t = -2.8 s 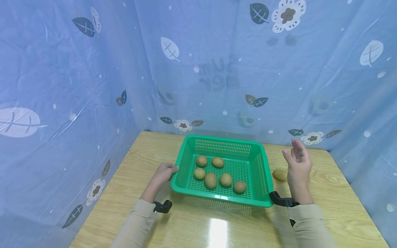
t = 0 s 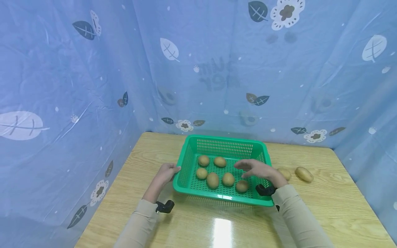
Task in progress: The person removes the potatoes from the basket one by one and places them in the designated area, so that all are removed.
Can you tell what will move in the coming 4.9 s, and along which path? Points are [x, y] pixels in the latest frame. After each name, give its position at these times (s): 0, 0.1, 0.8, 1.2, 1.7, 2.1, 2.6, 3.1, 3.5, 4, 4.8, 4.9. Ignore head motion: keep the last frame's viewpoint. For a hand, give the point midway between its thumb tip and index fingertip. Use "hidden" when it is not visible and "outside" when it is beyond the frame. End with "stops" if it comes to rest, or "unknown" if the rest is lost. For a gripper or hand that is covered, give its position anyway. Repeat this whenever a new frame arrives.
brown potato: [242, 187] [242, 187] [242, 187] [242, 187] [242, 187] [242, 186] [241, 186] [241, 184] [240, 182] [238, 174] [241, 159] [242, 157]
right hand: [239, 172] [239, 175] [240, 182] [241, 183] [243, 186] [243, 186] [244, 186] [242, 186] [240, 183] [238, 174] [241, 158] [242, 156]

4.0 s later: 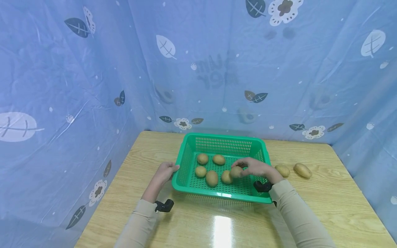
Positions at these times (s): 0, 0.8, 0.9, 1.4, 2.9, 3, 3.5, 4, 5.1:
brown potato: [236, 172] [240, 157] [241, 155] [246, 151] [275, 146] [278, 147] [293, 154] [306, 160] [321, 174]
right hand: [236, 172] [240, 156] [241, 154] [247, 149] [278, 144] [280, 145] [296, 152] [310, 158] [326, 172]

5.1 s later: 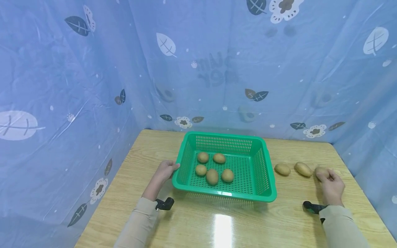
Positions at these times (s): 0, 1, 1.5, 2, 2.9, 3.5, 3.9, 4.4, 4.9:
right hand: [327, 171] [329, 172] [331, 173] [334, 168] [310, 140] [277, 128] [256, 130] [237, 137] [231, 145]

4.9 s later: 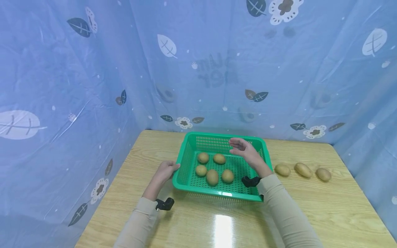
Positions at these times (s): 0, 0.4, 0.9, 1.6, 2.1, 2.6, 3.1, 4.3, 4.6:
yellowish oval potato: [228, 176] [228, 176] [228, 176] [228, 175] [228, 176] [228, 177] [227, 174] [228, 156] [229, 151]
right hand: [231, 145] [225, 158] [227, 169] [228, 173] [227, 176] [227, 177] [227, 174] [226, 155] [228, 150]

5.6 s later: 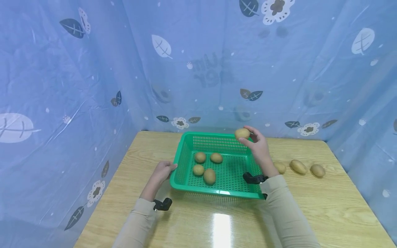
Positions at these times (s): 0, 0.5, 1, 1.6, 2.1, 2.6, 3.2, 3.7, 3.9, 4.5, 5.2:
yellowish oval potato: [243, 134] [263, 132] [289, 138] [309, 154] [325, 164] [335, 171] [334, 173] stops
right hand: [244, 132] [265, 130] [292, 135] [315, 151] [331, 162] [339, 169] [340, 171] [337, 170] [339, 171] [348, 171] [327, 146]

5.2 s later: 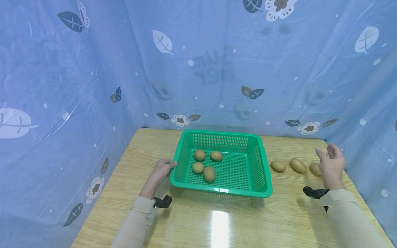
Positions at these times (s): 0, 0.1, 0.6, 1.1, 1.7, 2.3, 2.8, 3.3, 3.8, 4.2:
right hand: [328, 146] [323, 142] [292, 126] [257, 123] [229, 131] [220, 145] [218, 152] stops

